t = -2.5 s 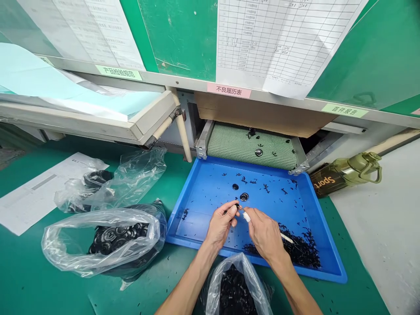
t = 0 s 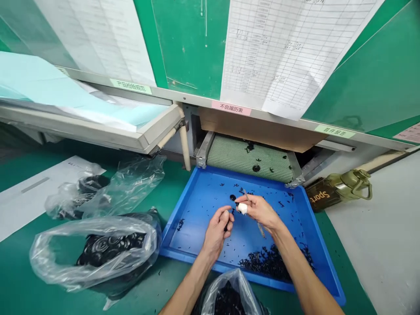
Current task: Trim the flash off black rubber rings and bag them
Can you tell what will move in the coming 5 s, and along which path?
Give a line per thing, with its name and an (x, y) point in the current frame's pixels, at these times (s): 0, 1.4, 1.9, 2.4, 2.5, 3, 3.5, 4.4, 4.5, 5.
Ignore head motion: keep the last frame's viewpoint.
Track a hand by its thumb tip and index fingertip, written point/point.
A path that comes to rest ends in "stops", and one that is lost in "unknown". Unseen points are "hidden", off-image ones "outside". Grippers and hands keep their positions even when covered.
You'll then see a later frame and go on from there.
white-handled trimming knife: (260, 227) (260, 240) (278, 207) (292, 182) (289, 181) (272, 177) (252, 232) (264, 242) (263, 243) (260, 244)
black rubber ring: (230, 212) (234, 217) (233, 218) (228, 225) (229, 225) (229, 225) (224, 223) hidden hidden hidden
black rubber ring: hidden hidden (286, 159) (286, 159) (287, 159) (266, 183) (237, 217) stops
left hand: (228, 211)/(231, 208) (232, 218)/(235, 214) (233, 216)/(235, 214) (234, 213)/(232, 216) (236, 214)/(235, 215) (231, 210)/(236, 214) (236, 219)/(238, 214) (234, 215)/(235, 211) (235, 216)/(234, 212) (236, 218)/(236, 212)
right hand: (239, 206)/(236, 203) (245, 229)/(237, 218) (242, 227)/(234, 227) (287, 180)/(283, 178) (289, 169)/(285, 167) (270, 179)/(265, 177) (239, 217)/(239, 215) (248, 230)/(239, 219) (247, 231)/(239, 220) (245, 228)/(238, 218)

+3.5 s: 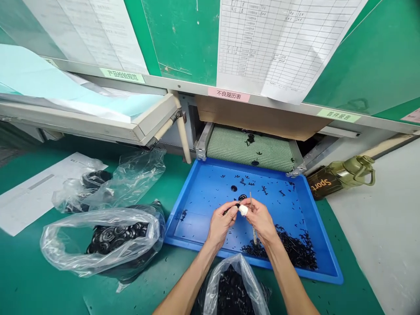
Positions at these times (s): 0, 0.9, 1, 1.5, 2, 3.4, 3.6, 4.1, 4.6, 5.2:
white-handled trimming knife: (253, 219) (265, 228) (264, 229) (261, 230) (259, 234) (303, 266) (304, 266) (303, 262) stops
black rubber ring: (238, 206) (236, 203) (236, 204) (236, 205) (236, 207) (225, 227) (207, 243) hidden hidden hidden
left hand: (237, 207)/(239, 203) (236, 204)/(236, 200) (236, 205)/(235, 201) (237, 207)/(237, 201) (238, 207)/(237, 205) (231, 212)/(231, 216) (211, 226)/(213, 229) outside (245, 312)/(259, 307) (237, 170)/(243, 166)
right hand: (240, 205)/(240, 204) (250, 218)/(241, 208) (249, 218)/(240, 209) (246, 216)/(239, 206) (246, 217)/(238, 213) (286, 242)/(278, 236) (283, 243)/(279, 237) (285, 246)/(280, 238) (285, 244)/(281, 237) (282, 241)/(277, 238)

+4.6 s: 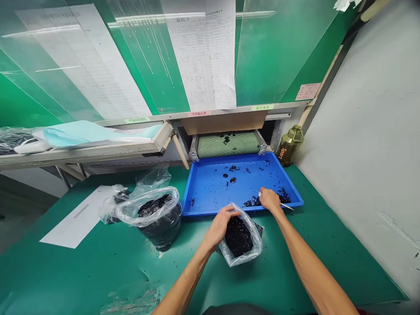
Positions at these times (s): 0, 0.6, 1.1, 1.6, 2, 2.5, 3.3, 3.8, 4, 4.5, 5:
white-handled trimming knife: (277, 202) (273, 201) (271, 201) (270, 201) (268, 200) (261, 199) (265, 201) (271, 200) (270, 196) (245, 188) (239, 190)
handful of black rubber rings: (226, 139) (226, 139) (226, 135) (221, 137) (224, 137) hidden hidden (224, 153) (226, 173) (225, 183) (224, 185)
left hand: (230, 213)/(238, 211) (216, 155)/(220, 152) (233, 135)/(235, 134) (223, 133)/(224, 134) (227, 133)/(227, 134) (231, 132)/(229, 133) (229, 136)/(227, 137) (229, 145)/(229, 148) (229, 168)/(228, 169) (223, 179)/(224, 177) (220, 181)/(221, 181)
right hand: (264, 195)/(262, 194) (260, 193)/(258, 193) (260, 194)/(255, 193) (260, 194)/(255, 191) (260, 195)/(254, 192) (260, 195)/(255, 191) (259, 195)/(254, 191) (261, 192)/(255, 190) (260, 187)/(254, 185) (237, 183)/(230, 182) (232, 189)/(225, 186)

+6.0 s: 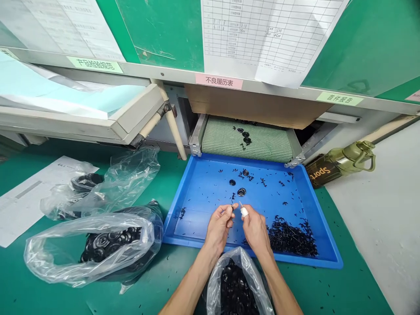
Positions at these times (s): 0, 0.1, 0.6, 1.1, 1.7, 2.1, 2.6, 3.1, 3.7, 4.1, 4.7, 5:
white-handled trimming knife: (252, 222) hidden hidden hidden hidden hidden hidden (283, 276) (287, 269) (281, 270) hidden hidden
handful of black rubber rings: (232, 209) (234, 208) (236, 212) (235, 213) (237, 220) (214, 249) (227, 291) (237, 255) (244, 243) (242, 239) (244, 231) (250, 253)
left hand: (233, 207)/(234, 208) (234, 208)/(235, 208) (237, 211)/(236, 210) (236, 211)/(236, 212) (237, 216)/(241, 218) (217, 249)/(220, 230) (227, 302)/(230, 277) (235, 258)/(239, 248) (242, 243)/(247, 234) (244, 242)/(245, 233) (245, 231)/(244, 226) (252, 254)/(250, 245)
right hand: (248, 214)/(239, 209) (247, 212)/(239, 205) (244, 211)/(239, 212) (246, 218)/(237, 216) (245, 224)/(235, 218) (259, 295)/(247, 267) (268, 297)/(250, 267) (263, 270)/(246, 255) (263, 256)/(254, 257) (257, 251)/(249, 255) (260, 238)/(249, 225) (256, 253)/(253, 256)

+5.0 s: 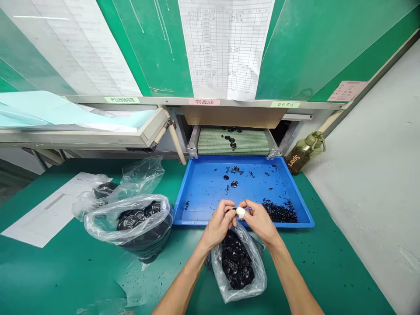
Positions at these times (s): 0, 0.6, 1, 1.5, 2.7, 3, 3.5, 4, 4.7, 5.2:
large black rubber ring: (234, 184) (234, 184) (234, 184) (234, 184) (234, 184) (234, 184) (234, 184) (234, 184) (234, 183) (232, 193)
handful of black rubber rings: (235, 211) (234, 217) (238, 236) (218, 234) (229, 205) (228, 202) hidden hidden hidden hidden
left hand: (235, 209)/(235, 207) (233, 213)/(234, 211) (237, 232)/(233, 229) (217, 234)/(216, 223) (230, 206)/(227, 202) (230, 203)/(227, 200) (226, 235)/(229, 232) (214, 238)/(218, 232) (211, 193)/(214, 193) (216, 190)/(219, 193)
right hand: (239, 210)/(238, 214) (254, 209)/(249, 207) (245, 239)/(234, 233) (252, 250)/(237, 232) (237, 212)/(233, 221) (257, 206)/(249, 202) (285, 232)/(276, 223) (289, 268)/(277, 259) (237, 185)/(230, 181) (233, 187)/(228, 184)

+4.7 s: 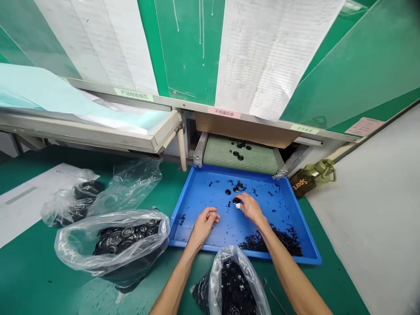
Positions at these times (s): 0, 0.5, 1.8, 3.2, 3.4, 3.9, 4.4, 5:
large black rubber ring: (236, 200) (234, 211) (225, 221) (225, 222) (226, 220) (222, 217) (212, 212) (217, 217)
small black rubber ring: (228, 192) (228, 192) (228, 192) (228, 192) (228, 192) (228, 192) (228, 192) (220, 215)
left hand: (216, 213)/(217, 211) (222, 210)/(222, 212) (226, 216)/(227, 218) (227, 216)/(227, 224) (227, 215)/(225, 219) (221, 212)/(222, 211) (211, 207)/(213, 206) (218, 208)/(220, 212)
right hand: (242, 205)/(234, 198) (238, 207)/(232, 203) (230, 222)/(225, 219) (233, 221)/(228, 215) (230, 222)/(225, 217) (227, 217)/(223, 215) (229, 203)/(223, 200) (223, 213)/(221, 210)

